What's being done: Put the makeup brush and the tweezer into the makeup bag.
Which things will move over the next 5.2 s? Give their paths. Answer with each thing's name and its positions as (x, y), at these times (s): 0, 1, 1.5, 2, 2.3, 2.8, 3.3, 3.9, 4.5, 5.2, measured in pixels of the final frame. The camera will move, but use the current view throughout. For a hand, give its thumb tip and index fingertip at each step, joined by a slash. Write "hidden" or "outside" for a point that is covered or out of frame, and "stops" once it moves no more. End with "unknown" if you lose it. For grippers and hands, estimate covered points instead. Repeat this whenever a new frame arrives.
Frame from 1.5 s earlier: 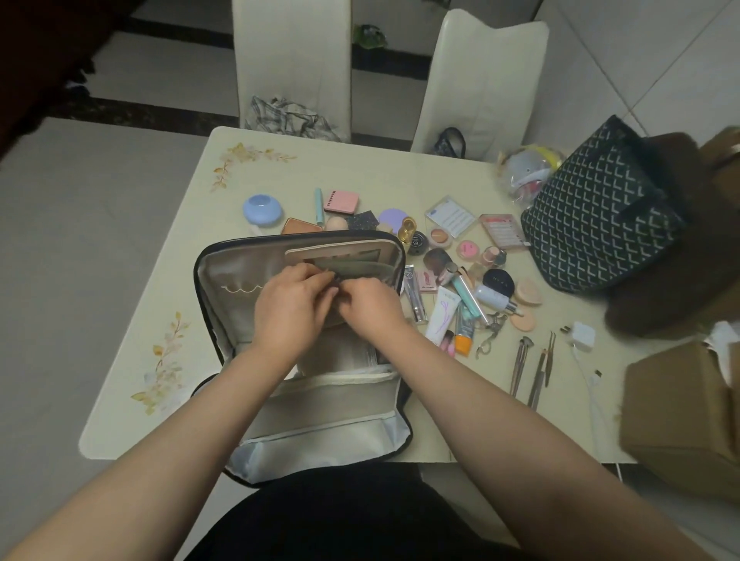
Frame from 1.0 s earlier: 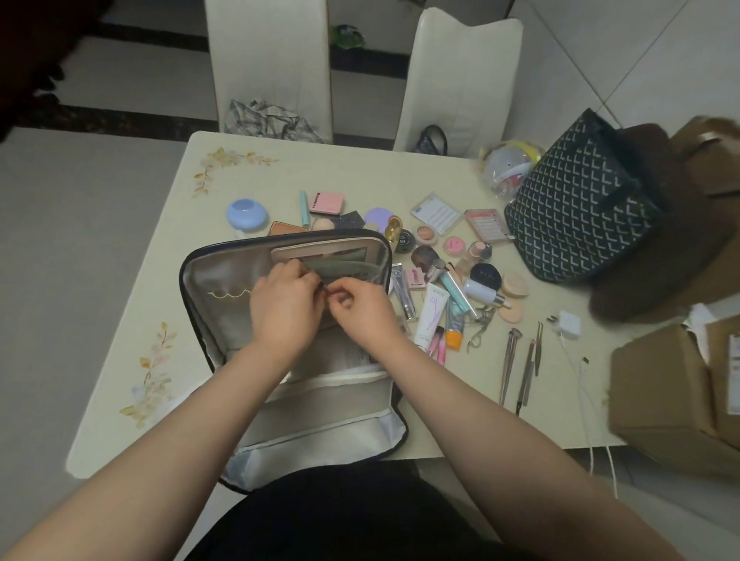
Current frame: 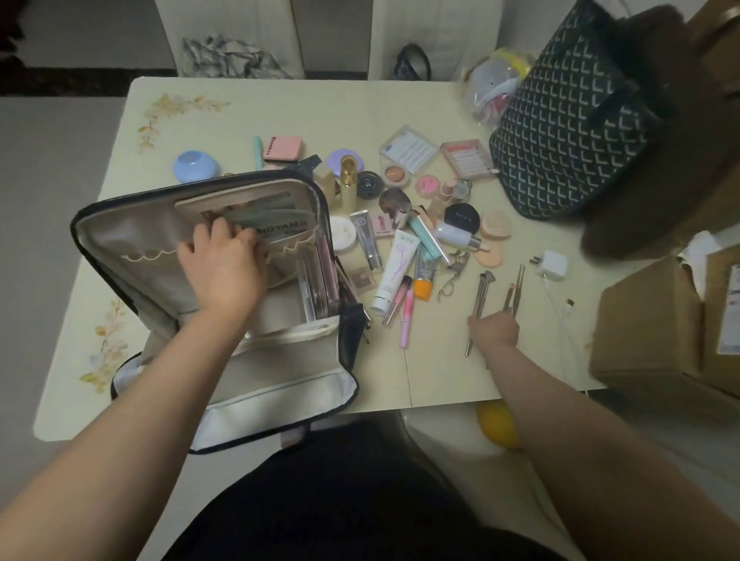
metallic makeup brush with wide head: (478, 310) (261, 221) (209, 240) (203, 245) (212, 242) hidden hidden hidden hidden hidden
slim bronze makeup brush: (474, 308) (474, 308) (474, 308) (474, 308) (474, 308) (457, 304) (459, 280) (266, 239) (242, 242) (242, 241)
right hand: (473, 319)/(486, 325) (276, 239)/(271, 239) (263, 256)/(261, 242) (258, 243)/(263, 241) (284, 239)/(283, 241) (449, 300)/(463, 309) (447, 277)/(445, 291) (280, 240)/(273, 239) (251, 249)/(252, 234) (254, 238)/(258, 242)

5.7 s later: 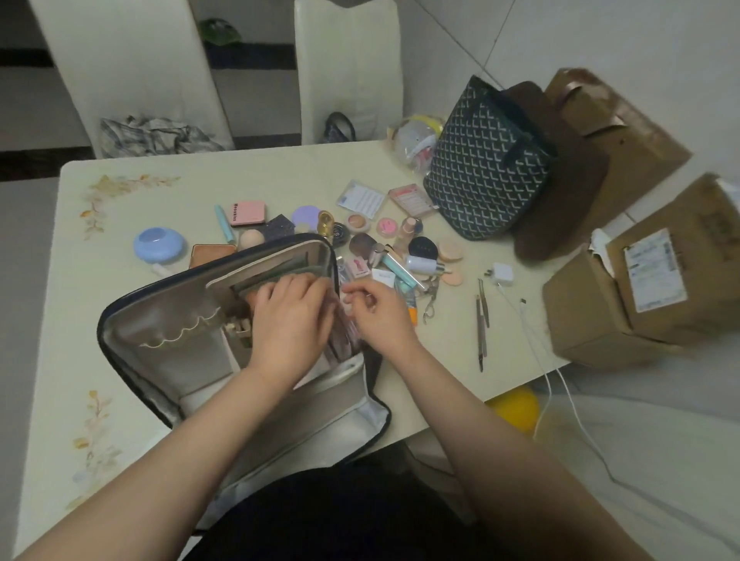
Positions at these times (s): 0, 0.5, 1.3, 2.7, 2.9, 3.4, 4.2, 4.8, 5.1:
black makeup bag with beige lining: (249, 376) (250, 373) (260, 373) (255, 377) (256, 378) (264, 378) (250, 381) (264, 376) (266, 376)
thin gray makeup brush with black tip: (480, 340) (484, 332) (408, 253) (296, 285) (291, 296) hidden hidden hidden hidden
slim gray makeup pencil: (482, 327) (482, 327) (482, 327) (482, 327) (482, 327) (482, 327) (476, 321) (363, 257) (307, 273)
left hand: (327, 305)/(325, 289) (362, 344)/(350, 318) (362, 345)/(329, 308) (345, 352)/(320, 320) (329, 353)/(302, 325) (303, 306)/(299, 284) (379, 358)/(356, 321) (333, 324)/(309, 311) (283, 322)/(276, 316)
right hand: (356, 296)/(342, 290) (480, 343)/(484, 345) (381, 266)/(385, 263) (290, 285)/(292, 289) (291, 302)/(299, 304) (339, 277)/(335, 279) (471, 332)/(478, 337) (344, 274)/(347, 267) (303, 289)/(295, 285)

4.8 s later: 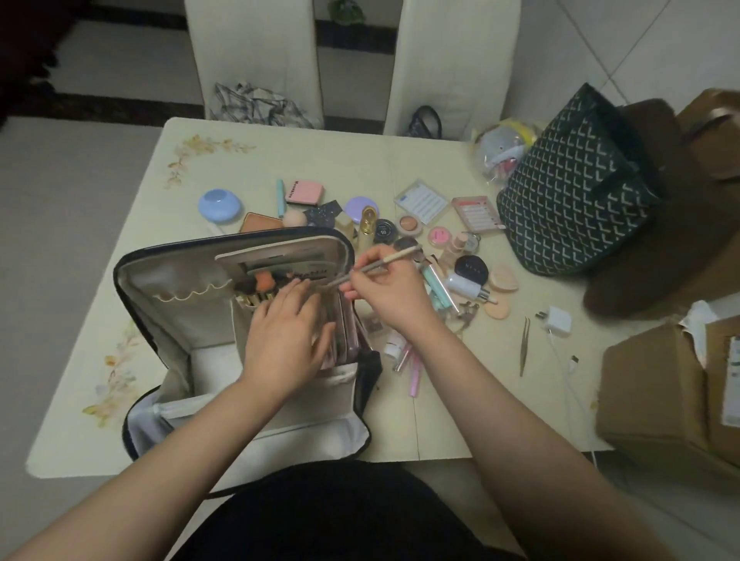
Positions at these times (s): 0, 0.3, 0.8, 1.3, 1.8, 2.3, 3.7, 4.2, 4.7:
slim gray makeup pencil: (372, 266) (317, 267) (288, 269) (292, 284) hidden hidden hidden hidden hidden
metal tweezers: (524, 346) (524, 346) (524, 346) (524, 346) (524, 346) (525, 340) (320, 266) (297, 276) (302, 285)
left hand: (329, 325)/(316, 304) (277, 310)/(278, 301) (266, 314)/(279, 289) (266, 319)/(279, 300) (355, 353)/(347, 318) (373, 373)/(356, 326) (274, 284)/(274, 272) (267, 281)/(273, 271) (268, 307)/(275, 280)
right hand: (353, 278)/(356, 271) (312, 282)/(306, 276) (300, 280)/(297, 271) (299, 288)/(300, 286) (451, 323)/(447, 320) (515, 355)/(529, 357) (313, 273)/(310, 265) (297, 273)/(299, 272) (307, 284)/(305, 283)

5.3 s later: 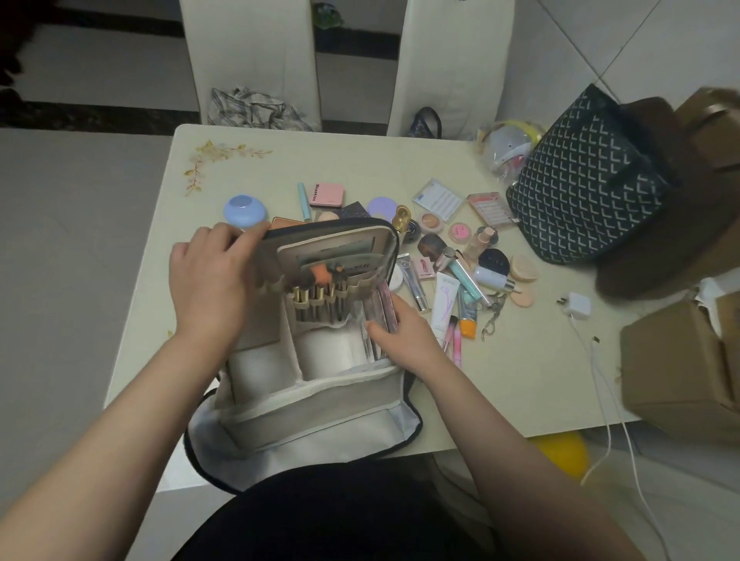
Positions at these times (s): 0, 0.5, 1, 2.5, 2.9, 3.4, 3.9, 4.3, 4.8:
black makeup bag with beige lining: (301, 349) (260, 340) (258, 336) (249, 329) (255, 333) (261, 334) (263, 337) (262, 337) (255, 335)
pink makeup brush: hidden hidden (395, 321) (367, 306) (337, 255) (320, 246) (315, 259) (311, 265) (313, 274)
left hand: (230, 264)/(254, 225) (234, 261)/(242, 227) (349, 364)/(339, 347) (327, 301)/(330, 289) (308, 309)/(303, 285) (307, 297)/(306, 256) (313, 302)/(307, 259) (316, 303)/(309, 259) (343, 302)/(331, 264)
right hand: (365, 318)/(378, 287) (326, 297)/(336, 278) (409, 329)/(406, 329) (363, 307)/(356, 298) (349, 251)/(341, 246) (325, 236)/(325, 239) (309, 259)/(320, 262) (312, 258)/(318, 263) (396, 320)/(397, 324)

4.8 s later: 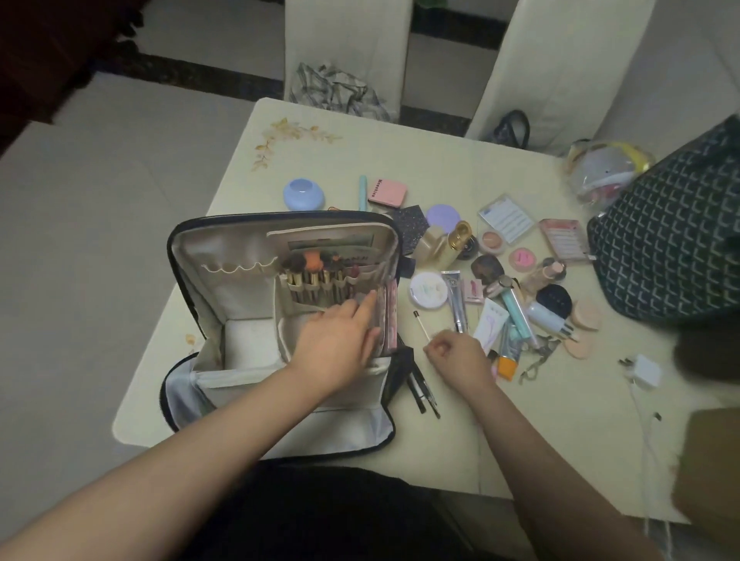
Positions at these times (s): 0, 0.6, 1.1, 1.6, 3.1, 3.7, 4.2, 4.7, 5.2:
thin dark brown makeup brush: hidden (412, 352) (458, 294) (392, 263) (354, 271) hidden hidden hidden hidden
thin black makeup brush: (425, 391) (425, 391) (425, 391) (425, 391) (425, 391) (425, 391) (421, 355) (500, 289) (403, 255)
left hand: (377, 319)/(374, 276) (377, 334)/(369, 303) (359, 323)/(361, 282) (344, 294)/(357, 256) (355, 331)/(353, 293) (397, 336)/(381, 288) (394, 347)/(378, 301) (380, 323)/(364, 286) (353, 299)/(349, 266)
right hand: (430, 345)/(430, 348) (415, 356)/(420, 361) (444, 293)/(429, 280) (384, 262)/(376, 265) (354, 266)/(357, 261) (424, 333)/(426, 339) (411, 351)/(420, 352) (462, 279)/(465, 278) (416, 255)/(407, 263)

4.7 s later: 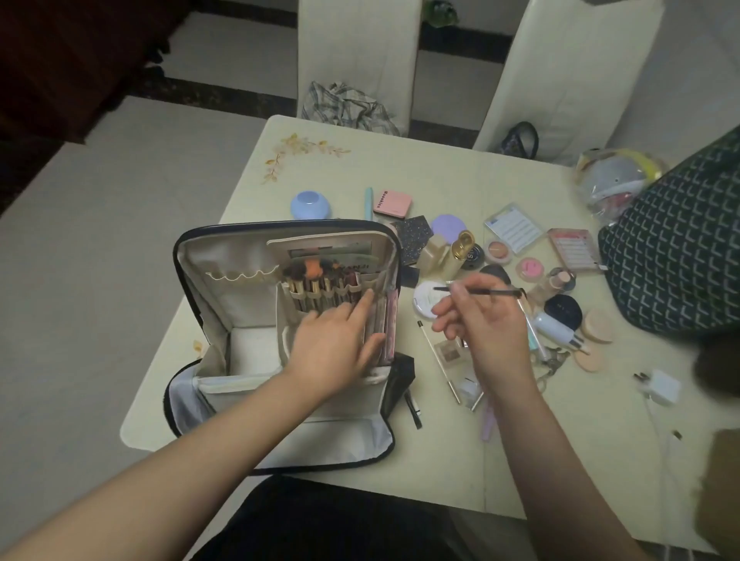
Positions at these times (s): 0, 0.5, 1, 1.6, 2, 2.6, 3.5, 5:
thin black makeup brush: (479, 291) (368, 246) (326, 253) (287, 245) (296, 264) (304, 267) hidden hidden
small white makeup brush: (415, 404) (415, 404) (415, 404) (415, 404) (415, 404) (415, 404) (415, 395) (380, 278)
left hand: (378, 330)/(363, 293) (352, 306)/(349, 274) (340, 322)/(344, 280) (335, 300)/(355, 259) (332, 297)/(356, 260) (329, 297)/(358, 260) (382, 346)/(391, 301) (364, 307)/(371, 273)
right hand: (458, 285)/(460, 284) (413, 262)/(404, 270) (363, 273)/(365, 273) (357, 256)/(359, 255) (350, 263)/(358, 268) (361, 261)/(359, 263) (414, 378)/(420, 380) (389, 276)/(390, 278)

